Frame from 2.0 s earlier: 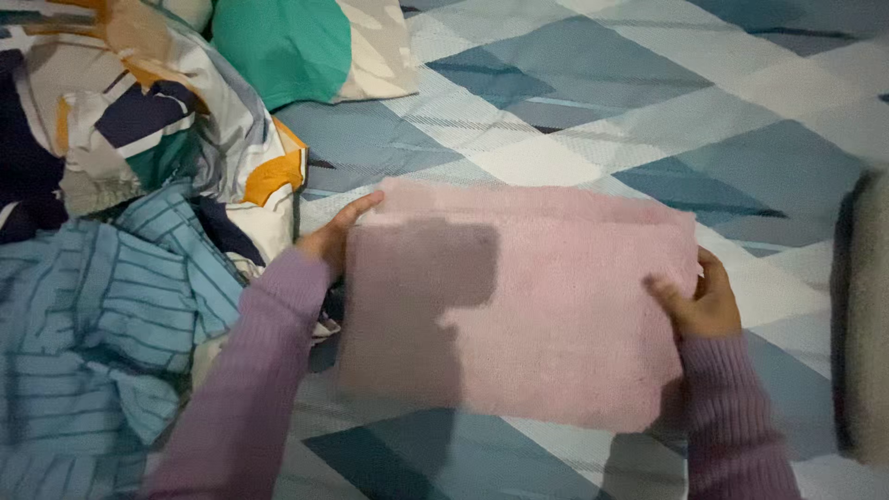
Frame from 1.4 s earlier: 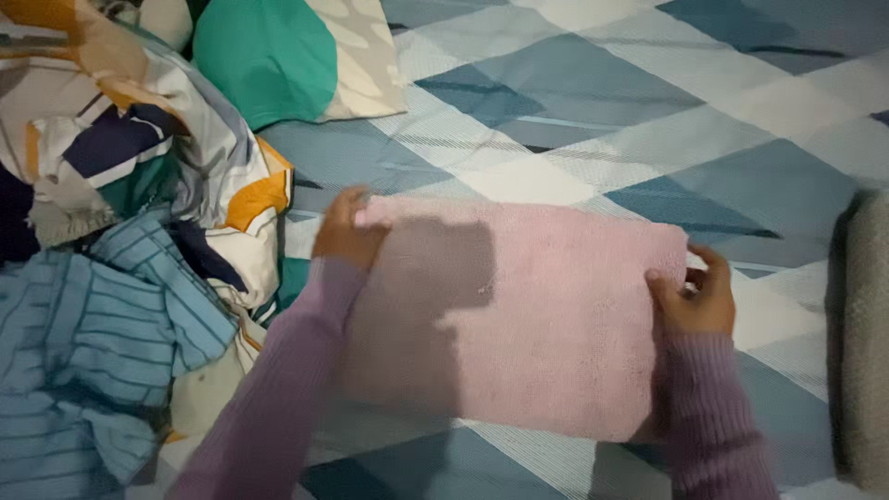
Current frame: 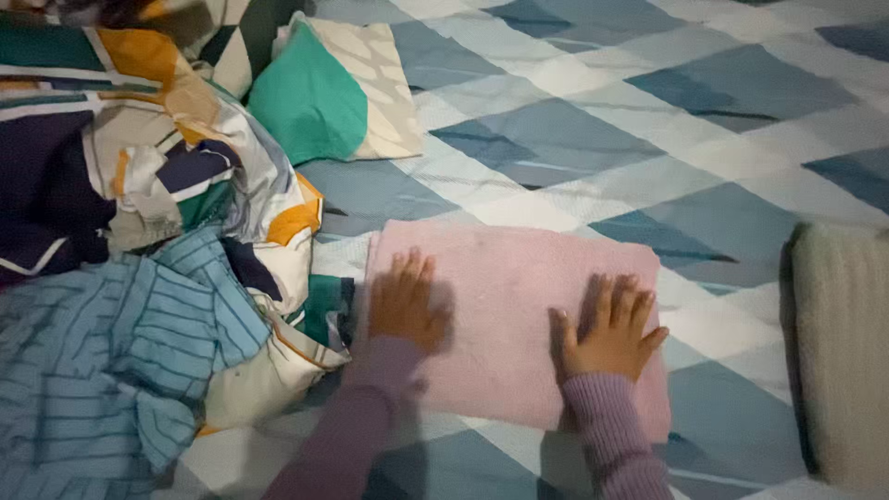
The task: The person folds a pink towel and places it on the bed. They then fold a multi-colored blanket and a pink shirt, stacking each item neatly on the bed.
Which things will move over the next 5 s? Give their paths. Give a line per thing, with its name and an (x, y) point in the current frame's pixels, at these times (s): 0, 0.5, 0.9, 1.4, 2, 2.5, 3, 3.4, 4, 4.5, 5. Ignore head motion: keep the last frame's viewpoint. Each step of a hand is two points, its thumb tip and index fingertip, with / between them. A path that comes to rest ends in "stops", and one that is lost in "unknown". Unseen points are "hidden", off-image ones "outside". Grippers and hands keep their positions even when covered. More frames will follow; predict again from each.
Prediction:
pink towel: (511, 326) (498, 311) (609, 355) (835, 352) (846, 376) (841, 348) (857, 344) (857, 344) (857, 344) hidden hidden
left hand: (449, 302)/(430, 256) (401, 301)/(388, 296) (581, 283)/(571, 270) outside outside outside outside (873, 417)/outside (393, 374)/(379, 323) (339, 386)/(331, 340) (299, 374)/(248, 319)
right hand: (551, 313)/(604, 273) (595, 334)/(627, 336) (757, 454)/(745, 432) outside outside outside outside (819, 433)/(888, 399) (451, 415)/(471, 360) (410, 361)/(410, 314) (366, 362)/(371, 318)

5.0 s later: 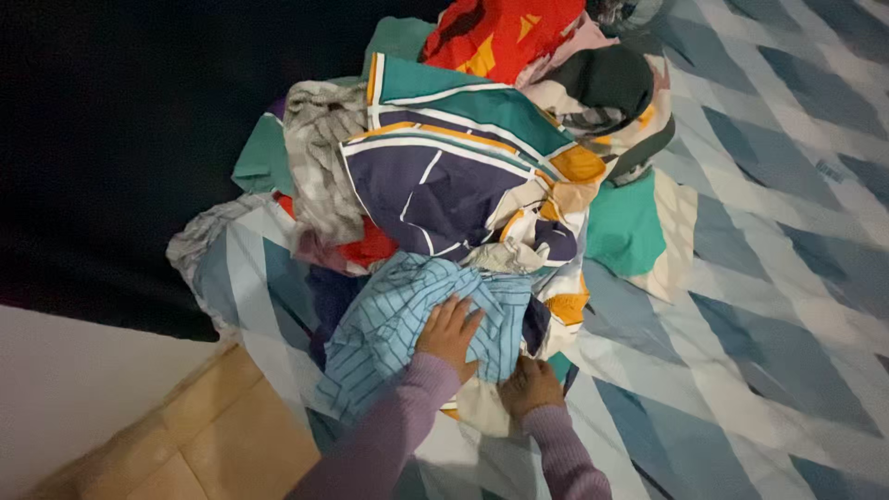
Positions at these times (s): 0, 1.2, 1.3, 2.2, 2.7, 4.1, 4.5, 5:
cream, dark green and pink geometric blanket: (611, 100) (570, 84) (573, 102) (543, 178) (533, 195) (564, 185) (564, 185) (557, 191)
pale pink shirt: (569, 58) (569, 58) (569, 58) (569, 58) (569, 58) (533, 140) (486, 155) (446, 160)
left hand: (483, 362)/(483, 303) (439, 173)/(429, 118) (437, 177)/(429, 128) (506, 165)/(504, 140) (514, 155)/(505, 150) (512, 152)/(484, 124) (434, 152)/(443, 159) (432, 175)/(432, 175)
right hand: (503, 385)/(524, 358) (487, 138)/(547, 67) (490, 153)/(551, 95) (468, 209)/(468, 202) (579, 159)/(607, 157) (509, 191)/(521, 185) (448, 254)/(462, 244) (503, 261)/(509, 253)

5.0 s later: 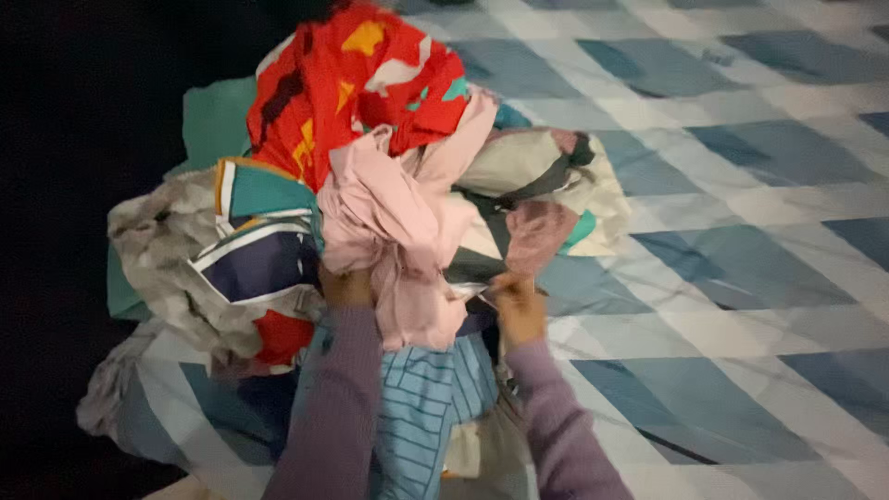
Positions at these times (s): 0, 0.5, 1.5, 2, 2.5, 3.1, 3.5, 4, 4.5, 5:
cream, dark green and pink geometric blanket: (525, 215) (538, 183) (737, 339) (747, 398) (817, 475) (747, 448) (732, 446) (788, 469) outside outside
pale pink shirt: (396, 222) (433, 211) (358, 257) (400, 259) stops
left hand: (390, 250)/(390, 244) (508, 280)/(504, 250) (450, 284)/(426, 256) outside/(709, 421) outside (677, 482)/(667, 477) (623, 437)/(566, 372) (584, 408)/(540, 362) outside/(805, 482) outside
right hand: (498, 294)/(499, 282) (505, 227)/(521, 223) (822, 337)/(816, 309) (722, 465)/(722, 446) (882, 388)/(879, 385) (691, 378)/(700, 325) (689, 376)/(732, 320) outside outside outside

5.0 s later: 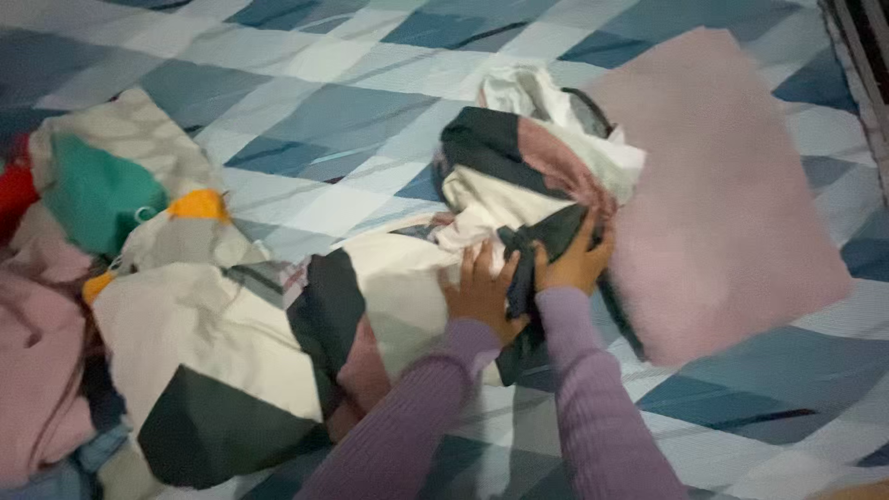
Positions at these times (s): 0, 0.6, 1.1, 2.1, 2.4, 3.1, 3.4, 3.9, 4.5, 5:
cream, dark green and pink geometric blanket: (403, 299) (417, 288) (446, 282) (541, 276) (534, 279) (472, 260) (452, 280) (453, 303) (451, 318) (455, 312)
left hand: (529, 319)/(514, 248) (580, 278)/(577, 224) (595, 284)/(594, 230) (624, 204)/(603, 157) (634, 160)/(600, 185) (628, 187)/(611, 157) (633, 279)/(608, 229) (416, 297)/(383, 255) (332, 322)/(309, 269) (463, 261)/(426, 209)
right hand: (537, 244)/(601, 203) (601, 194)/(627, 170) (733, 272)/(731, 283) (712, 302)/(729, 273) (732, 282)/(729, 264) (728, 310)/(695, 288) (636, 323)/(637, 301) (673, 286)/(742, 300) (549, 262)/(547, 225) (480, 239)/(507, 201)

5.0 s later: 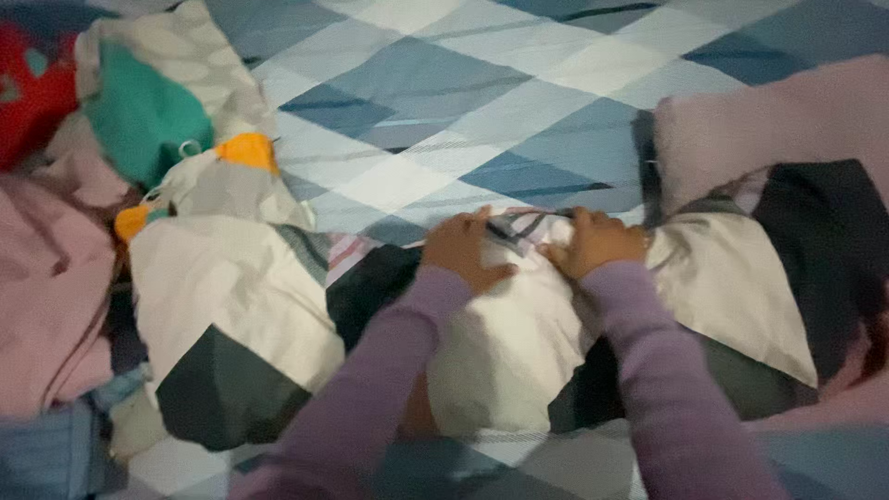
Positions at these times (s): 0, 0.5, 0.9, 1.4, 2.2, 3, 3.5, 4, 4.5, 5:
cream, dark green and pink geometric blanket: (500, 326) (495, 329) (494, 334) (511, 169) (466, 269) (463, 281) (440, 292) (416, 295) (420, 291) (496, 300)
left hand: (518, 273)/(484, 207) (541, 290)/(500, 233) (462, 299)/(453, 260) (350, 252)/(354, 205) (413, 374)/(431, 334) (588, 376)/(573, 309) (585, 334)/(570, 289) (515, 318)/(501, 295) (503, 320)/(486, 291) (557, 327)/(551, 327)
right hand: (542, 251)/(578, 212) (556, 283)/(607, 229) (617, 306)/(631, 259) (685, 181)/(681, 189) (674, 319)/(714, 271) (739, 325)/(751, 314) (664, 359)/(692, 323) (529, 404)/(530, 360) (596, 313)/(607, 306) (716, 315)/(747, 313)

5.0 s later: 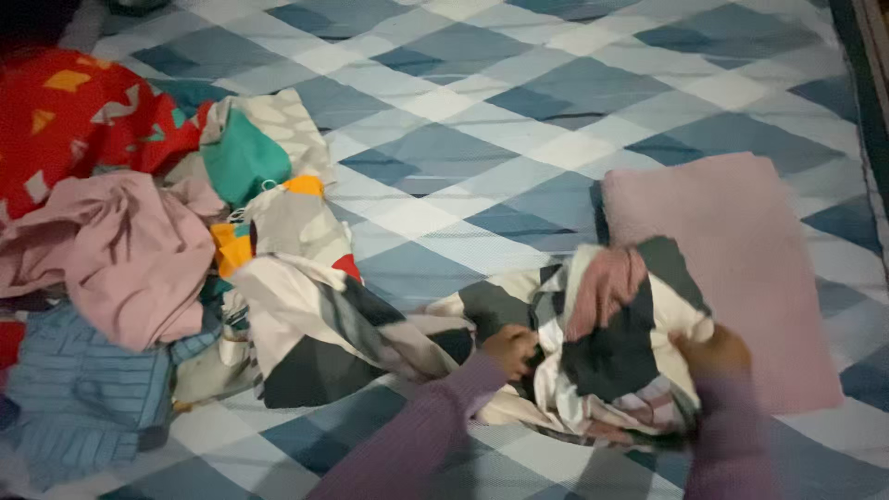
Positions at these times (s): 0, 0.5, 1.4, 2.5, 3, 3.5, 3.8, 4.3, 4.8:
cream, dark green and pink geometric blanket: (493, 333) (503, 349) (522, 365) (526, 330) (511, 326) (511, 326) (511, 326) (511, 326) (509, 341)
beige cloth with orange and red leaf print: (292, 229) (292, 229) (292, 229) (240, 258) (267, 257) (208, 231) (28, 186) (53, 215) (137, 226)
left hand: (540, 331)/(537, 336) (415, 321)/(397, 298) (383, 351)/(332, 318) (327, 378)/(319, 352) (302, 319)/(272, 318) (240, 257)/(246, 249) (71, 240)/(12, 257) (146, 274)/(74, 283) (258, 369)/(236, 361)
right hand: (672, 333)/(698, 335) (659, 336)/(703, 321) (447, 357)/(461, 318) (338, 271)/(352, 253) (379, 304)/(379, 289) (262, 241)/(277, 227) (108, 217)/(138, 160) (184, 273)/(184, 246) (323, 326)/(334, 308)

